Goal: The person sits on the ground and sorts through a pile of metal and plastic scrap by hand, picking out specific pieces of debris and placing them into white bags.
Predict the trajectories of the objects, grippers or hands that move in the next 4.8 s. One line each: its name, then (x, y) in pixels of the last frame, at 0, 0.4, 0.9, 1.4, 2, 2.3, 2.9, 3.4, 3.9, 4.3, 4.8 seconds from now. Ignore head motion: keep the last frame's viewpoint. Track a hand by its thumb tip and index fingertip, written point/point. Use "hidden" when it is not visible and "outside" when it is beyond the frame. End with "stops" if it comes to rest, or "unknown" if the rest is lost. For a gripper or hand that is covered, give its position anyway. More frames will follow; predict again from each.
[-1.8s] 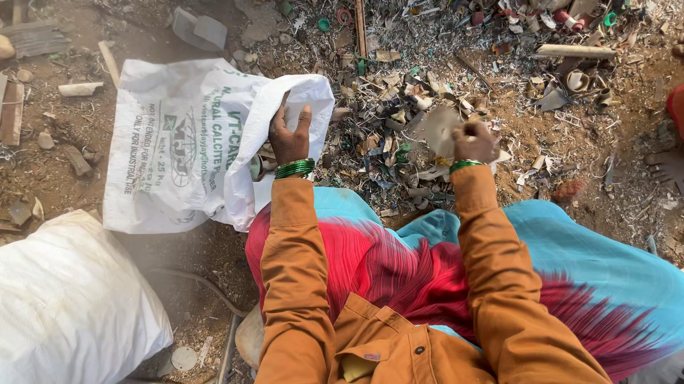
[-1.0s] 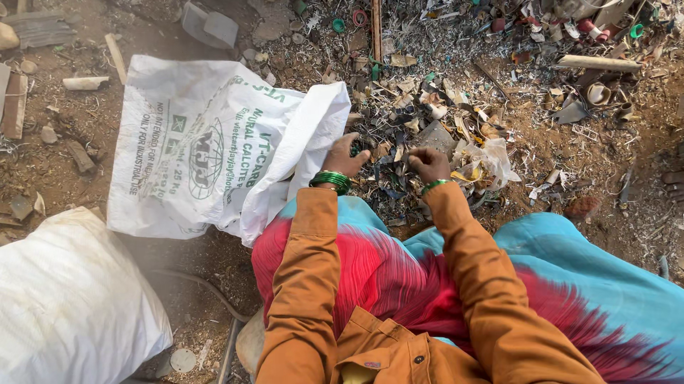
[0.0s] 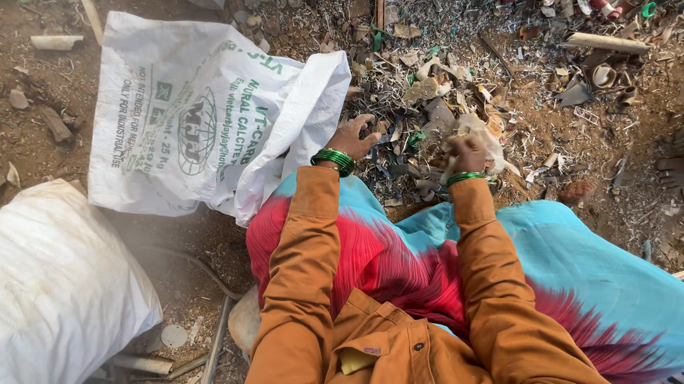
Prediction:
white woven sack with green print: (208, 117) (209, 112) (211, 117) (211, 114) (211, 114) (209, 110) (215, 132) stops
crumpled translucent wrapper with yellow patches: (481, 141) (498, 149) stops
small white plastic piece: hidden hidden hidden (455, 78) (365, 132) hidden hidden hidden hidden hidden hidden
left hand: (378, 137)/(371, 116) (359, 113)/(336, 91) (344, 95)/(327, 76) (373, 125)/(364, 105) (354, 141)/(353, 128) (322, 118)/(305, 100) (360, 127)/(351, 103) (370, 132)/(362, 107) (393, 151)/(391, 126) (389, 147)/(384, 124) (416, 160)/(420, 140)
right hand: (451, 137)/(453, 138) (413, 157)/(417, 148) (385, 110)/(386, 99) (455, 95)/(462, 78) (365, 100)/(366, 87) (362, 93)/(368, 90) (479, 130)/(493, 112) (429, 110)/(434, 105) (446, 142)/(445, 129) (419, 135)/(423, 119) (440, 155)/(436, 134)

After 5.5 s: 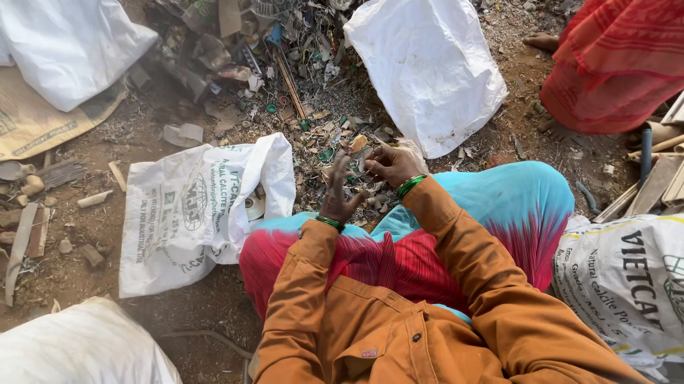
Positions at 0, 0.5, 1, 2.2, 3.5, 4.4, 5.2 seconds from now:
left hand: (362, 188)/(341, 160) (344, 184)/(345, 179) (338, 180)/(340, 177) (327, 175)/(329, 175) (450, 159)/(447, 160) (336, 180)/(336, 177) (363, 193)/(359, 169)
right hand: (370, 160)/(370, 160) (369, 142)/(371, 141) (378, 138)/(381, 139) (416, 172)/(421, 170) outside (391, 173)/(390, 161) (379, 181)/(381, 172)

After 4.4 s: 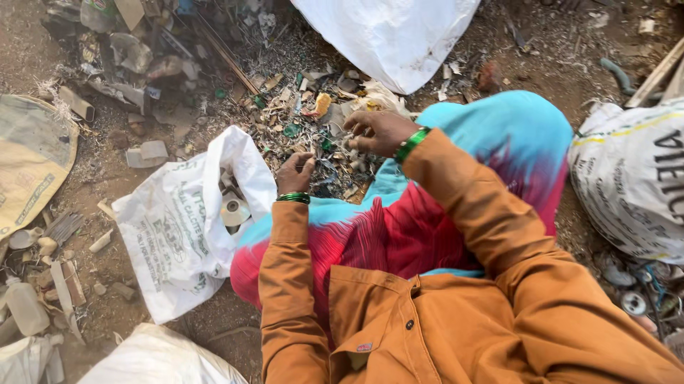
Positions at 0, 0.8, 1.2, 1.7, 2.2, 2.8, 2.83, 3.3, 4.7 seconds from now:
flat square off-white plastic plate: hidden hidden hidden hidden hidden (373, 130) (372, 130) (351, 125) (302, 183)
crumpled translucent wrapper with yellow patches: (378, 101) (378, 101) (378, 101) (378, 101) (378, 101) (378, 101) (392, 94) (406, 107) (406, 107)
short cream pipe piece: hidden hidden hidden (373, 157) (338, 149) (311, 143) (310, 144) (311, 146) hidden
thin whitish plastic scrap: hidden hidden hidden hidden (351, 136) (326, 134) (325, 134) (330, 146) hidden
left hand: (312, 160)/(311, 156) (347, 162)/(334, 137) (348, 161)/(341, 144) (352, 163)/(344, 146) (349, 153)/(337, 144) (318, 138)/(317, 141) (317, 138)/(317, 140) (317, 137)/(317, 146) (282, 184)/(304, 184)
right hand: (359, 142)/(355, 127) (362, 141)/(361, 130) (379, 144)/(381, 123) (381, 162)/(379, 148) (349, 115)/(358, 129) (399, 143)/(402, 137) (392, 137)/(396, 132) (362, 131)/(364, 109) (314, 180)/(307, 168)

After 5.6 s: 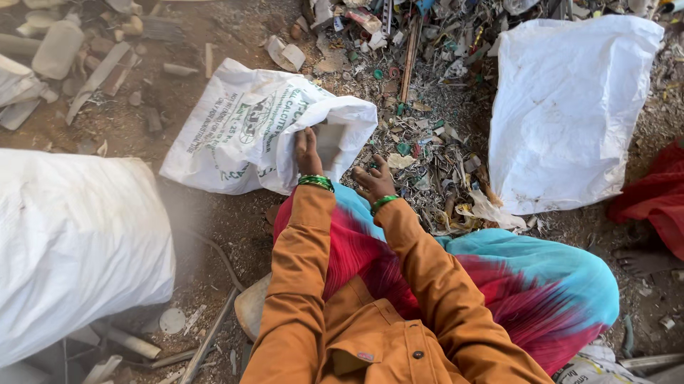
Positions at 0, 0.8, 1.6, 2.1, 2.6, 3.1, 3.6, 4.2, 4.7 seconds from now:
white woven sack with green print: (265, 128) (285, 137) stops
left hand: (311, 130)/(308, 120) (410, 169)/(395, 152) (435, 187)/(420, 169) (421, 169)/(413, 159) (421, 163)/(417, 156) (428, 165)/(418, 159) (427, 165)/(418, 158) (423, 165)/(412, 157) (356, 140)/(349, 140)
right hand: (364, 177)/(378, 162) (419, 206)/(420, 191) (424, 194)/(432, 190) (455, 184)/(473, 165) (478, 193)/(480, 188) (497, 196)/(497, 190) (489, 200)/(493, 196) (456, 203)/(457, 198) (385, 178)/(385, 168)

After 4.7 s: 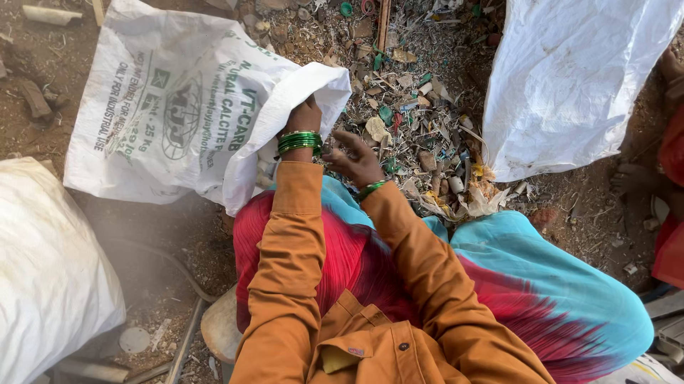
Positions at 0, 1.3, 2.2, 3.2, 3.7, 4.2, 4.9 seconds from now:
crumpled translucent wrapper with yellow patches: (481, 194) (481, 194) (481, 194) (475, 170) (480, 186) stops
yellow-tan plastic shard: (377, 129) (377, 129) (377, 129) (377, 129) (377, 129) (414, 142) (462, 135)
left hand: (310, 97)/(302, 94) (371, 141)/(363, 119) (375, 143)/(368, 123) (376, 143)/(369, 117) (346, 94)/(330, 68) (358, 123)/(346, 94) (366, 136)/(359, 112)
right hand: (348, 153)/(348, 138) (424, 160)/(425, 154) (411, 174)/(414, 166) (464, 161)/(463, 162) (329, 143)/(332, 127) (450, 164)/(455, 162) (463, 168)/(474, 162)

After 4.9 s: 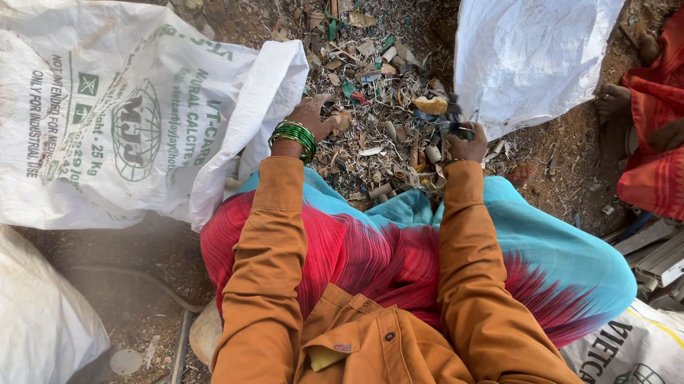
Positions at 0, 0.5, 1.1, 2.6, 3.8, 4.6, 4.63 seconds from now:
crumpled translucent wrapper with yellow patches: (466, 155) (466, 155) (466, 155) (466, 155) (466, 155) (456, 165) (455, 165)
dark plastic scrap: (454, 117) (434, 96) (410, 69) hidden hidden hidden hidden
right hand: (448, 134)/(459, 127) (418, 107)/(423, 92) (408, 84)/(413, 69) (380, 148)/(372, 132) (362, 114)/(360, 96) (457, 160)/(488, 146) (456, 165)/(491, 148)

